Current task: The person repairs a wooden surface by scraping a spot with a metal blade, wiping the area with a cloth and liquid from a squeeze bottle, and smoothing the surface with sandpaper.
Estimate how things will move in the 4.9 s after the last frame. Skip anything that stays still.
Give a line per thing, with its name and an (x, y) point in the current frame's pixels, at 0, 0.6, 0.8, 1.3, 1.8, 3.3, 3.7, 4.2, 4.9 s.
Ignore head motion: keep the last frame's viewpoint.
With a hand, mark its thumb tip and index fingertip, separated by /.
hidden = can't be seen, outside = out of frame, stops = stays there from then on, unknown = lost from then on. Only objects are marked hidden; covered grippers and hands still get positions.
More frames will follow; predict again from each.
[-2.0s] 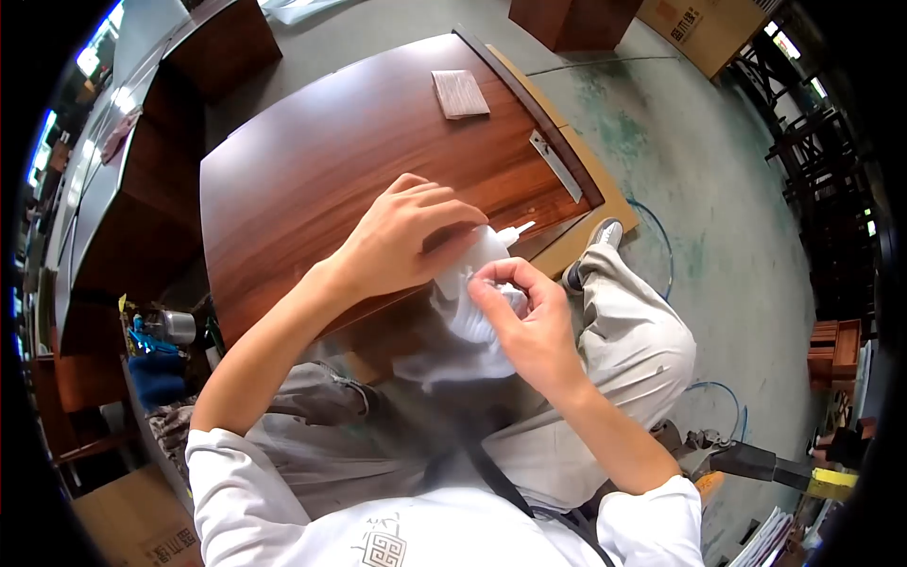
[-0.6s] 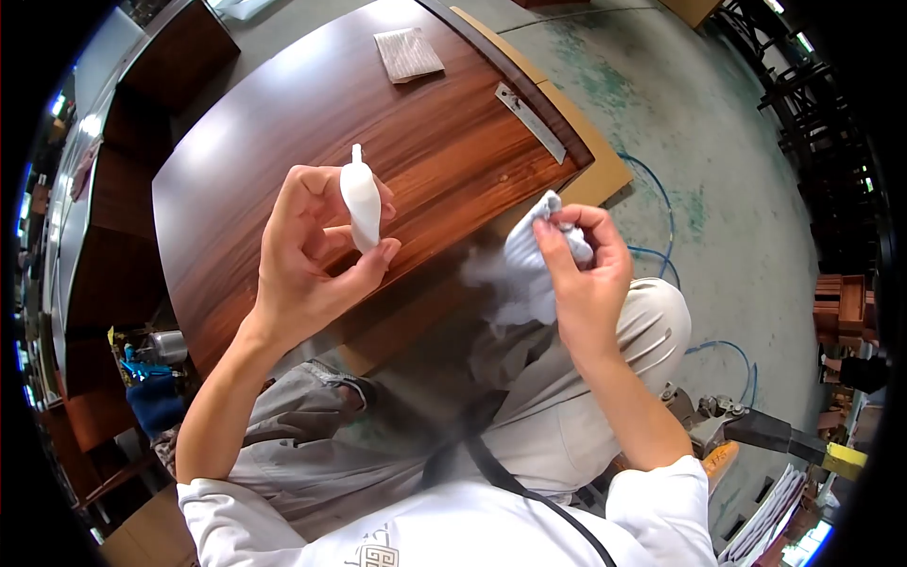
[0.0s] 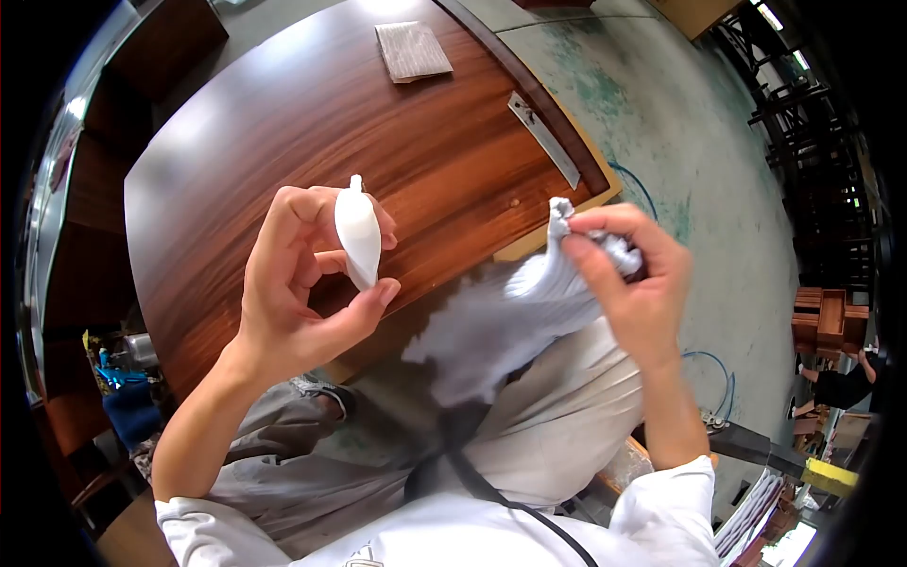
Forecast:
white squeeze bottle: (357, 232) (353, 236) (359, 238) (366, 239) (366, 238) (301, 259) (306, 237) (331, 452) hidden
pale blue-white cloth: (546, 283) (547, 210) (544, 210) (551, 208) (542, 209) (623, 221) (622, 218) (548, 262) (548, 262)
left hand: (390, 289)/(352, 224) (381, 299)/(346, 206) (381, 301)/(346, 203) (381, 299)/(346, 198) (380, 298)/(347, 199) (357, 313)/(282, 222) (353, 286)/(277, 193) (357, 475)/(368, 411) (399, 372)/(404, 360)
right hand: (562, 241)/(569, 223) (521, 192)/(531, 187) (520, 196)/(532, 189) (536, 190)/(543, 180) (525, 192)/(529, 181) (628, 212)/(631, 211) (615, 213)/(619, 212) (647, 206)/(641, 202) (618, 179)/(609, 178)

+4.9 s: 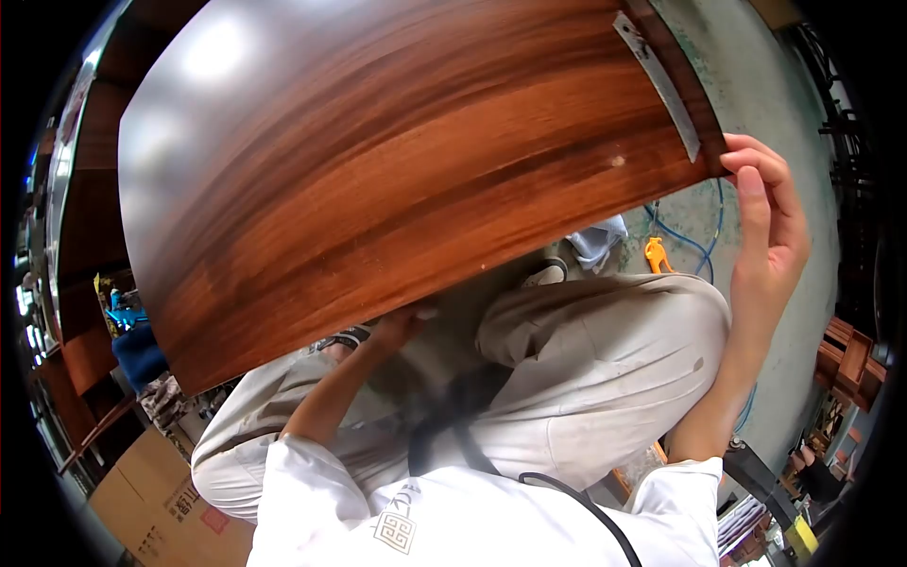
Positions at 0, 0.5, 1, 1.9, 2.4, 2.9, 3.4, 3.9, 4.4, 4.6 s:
metal scraper blade: (660, 85) (660, 85) (658, 110) (711, 218) (628, 157) (617, 152) (613, 160) (662, 168) (614, 156) (616, 156)
left hand: (426, 319)/(433, 306) (426, 314)/(429, 295) (411, 328)/(416, 306) (434, 53)/(461, 51) (573, 140)/(594, 127) (576, 143)/(612, 131) (568, 157)/(606, 144) (535, 286)/(582, 214) (558, 140)/(602, 127) (565, 134)/(610, 126)
right hand: (742, 166)/(727, 158) (730, 166)/(718, 153) (710, 216)/(695, 151) (769, 249)/(783, 218) (666, 182)/(679, 173) (653, 169)/(656, 155) (647, 179)/(657, 167) (702, 194)/(710, 180) (656, 167)/(658, 150) (657, 164)/(660, 148)

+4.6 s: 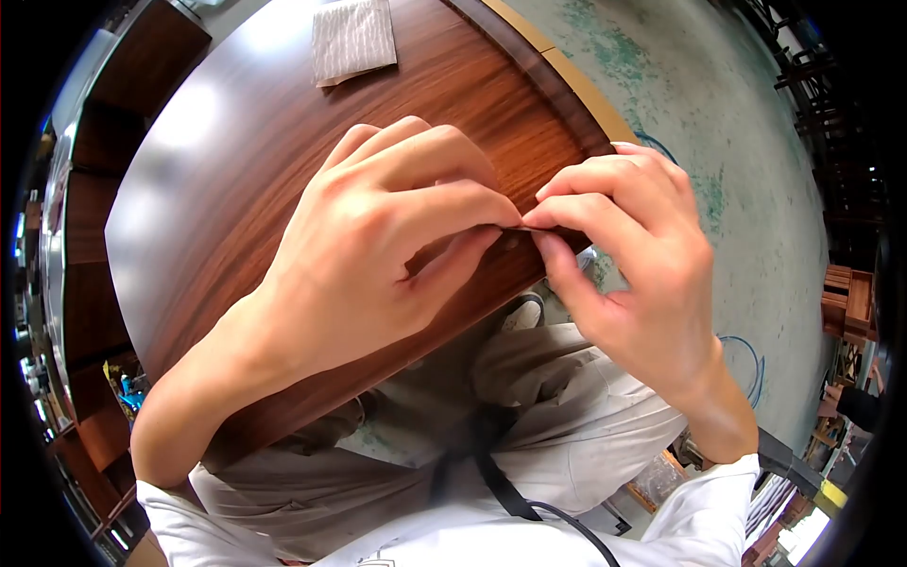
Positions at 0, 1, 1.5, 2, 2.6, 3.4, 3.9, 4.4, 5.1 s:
metal scraper blade: (520, 228) (515, 271) (519, 250) (520, 262) (516, 231) (518, 245) (513, 266) (517, 255) (519, 223)
left hand: (462, 229)/(497, 213) (464, 275)/(482, 261) (476, 259)/(480, 249) (478, 267)/(484, 261) (457, 237)/(482, 222) (461, 256)/(494, 240) (455, 278)/(461, 255) (470, 255)/(470, 253) (473, 229)/(473, 224)
right hand: (557, 229)/(550, 219) (552, 274)/(550, 262) (554, 260)/(554, 246) (554, 263)/(554, 251) (559, 235)/(551, 221) (547, 243)/(552, 235) (555, 270)/(555, 256) (552, 255)/(555, 244) (552, 231)/(565, 221)

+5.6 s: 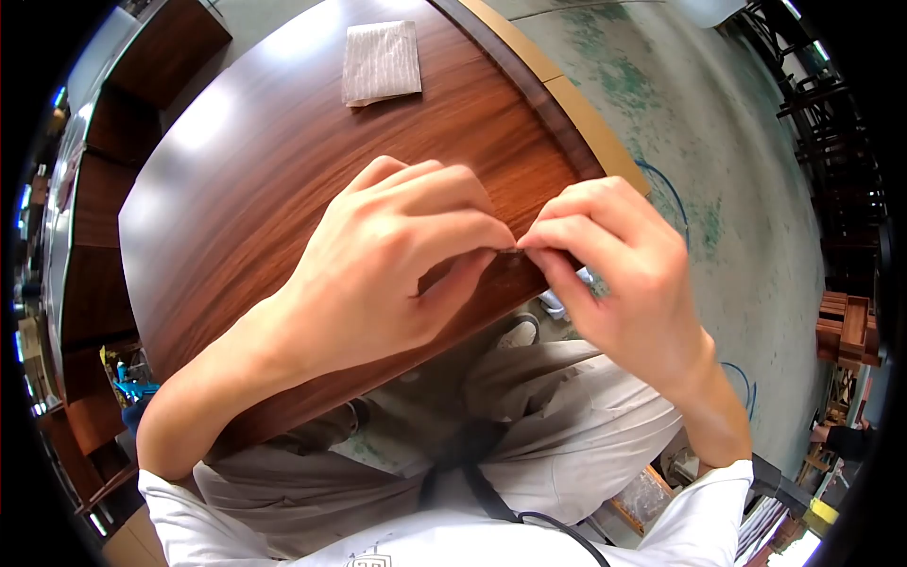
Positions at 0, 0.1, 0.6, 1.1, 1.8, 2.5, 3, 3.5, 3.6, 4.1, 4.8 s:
metal scraper blade: (516, 249) (517, 253) (517, 253) (513, 281) (519, 274) (519, 260) (518, 262) (517, 264) (517, 261) (517, 294) (518, 266)
left hand: (465, 257)/(497, 245) (466, 262)/(499, 251) (463, 265)/(495, 255) (466, 287)/(487, 275) (478, 272)/(488, 266) (467, 263)/(502, 250) (465, 265)/(503, 255) (464, 266)/(501, 256) (462, 260)/(499, 249) (462, 294)/(497, 284) (475, 272)/(479, 263)
right hand: (549, 250)/(543, 239) (549, 253)/(543, 243) (551, 257)/(544, 245) (551, 288)/(547, 277) (552, 272)/(553, 265) (551, 264)/(544, 252) (551, 264)/(544, 252) (552, 265)/(543, 256) (553, 264)/(545, 254) (555, 296)/(550, 284) (556, 270)/(553, 260)

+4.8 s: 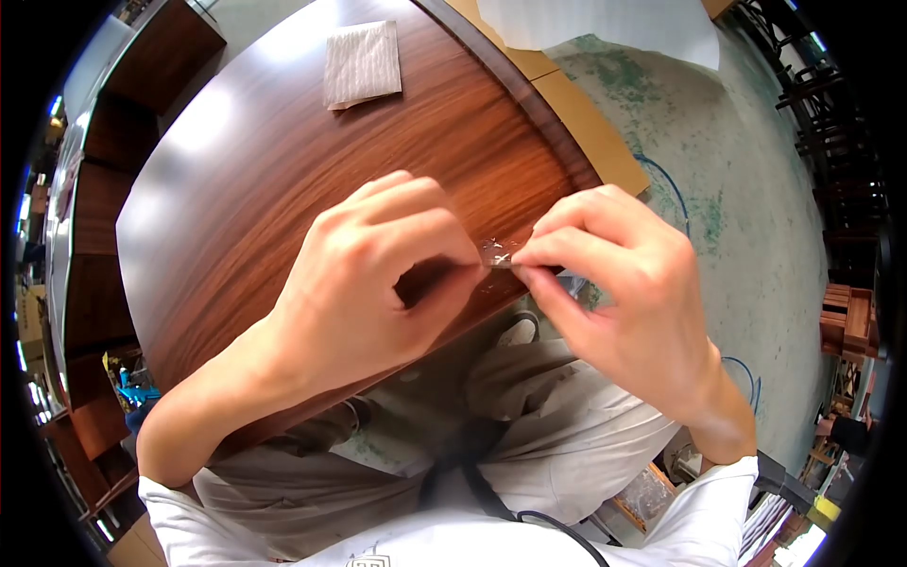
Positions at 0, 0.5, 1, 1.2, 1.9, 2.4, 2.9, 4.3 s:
metal scraper blade: (502, 265) (502, 249) (634, 229) (601, 354) (552, 399) (613, 340) (657, 338) (497, 264)
left hand: (459, 272)/(460, 263) (461, 259)/(463, 248) (513, 343)/(535, 212) (468, 450)/(496, 417) (516, 424)/(516, 417) (457, 330)/(463, 302) (425, 379)/(453, 323) (447, 269)/(480, 260)
right hand: (542, 268)/(536, 258) (544, 258)/(540, 249) (652, 257)/(657, 239) (592, 385)/(599, 361) (564, 400)/(575, 397) (618, 351)/(622, 347) (655, 347)/(656, 331) (534, 262)/(526, 253)

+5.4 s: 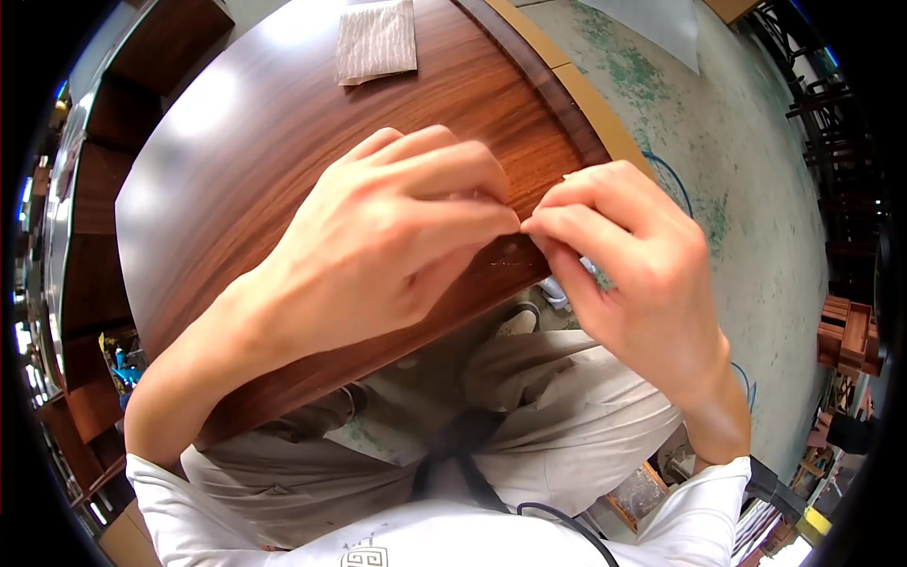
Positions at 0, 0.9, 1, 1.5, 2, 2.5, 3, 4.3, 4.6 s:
metal scraper blade: (522, 230) (514, 232) (511, 246) (544, 158) (545, 148) stops
folded sandpaper: (375, 39) (375, 39) (375, 39) (375, 39) outside (763, 342) (599, 300) (651, 386) (647, 381)
left hand: (462, 242)/(498, 229) (454, 246)/(496, 228) (450, 254)/(488, 239) (383, 96)/(372, 31) outside (501, 357)/(525, 350) (420, 366)/(485, 286) (390, 376)/(436, 339) (391, 377)/(434, 337)
right hand: (554, 245)/(548, 234) (552, 242)/(543, 229) (547, 251)/(539, 241) (589, 168)/(593, 173) (638, 205)/(656, 93) (757, 345)/(770, 303) (560, 313)/(546, 274) (719, 330)/(620, 358) (685, 330)/(626, 349)

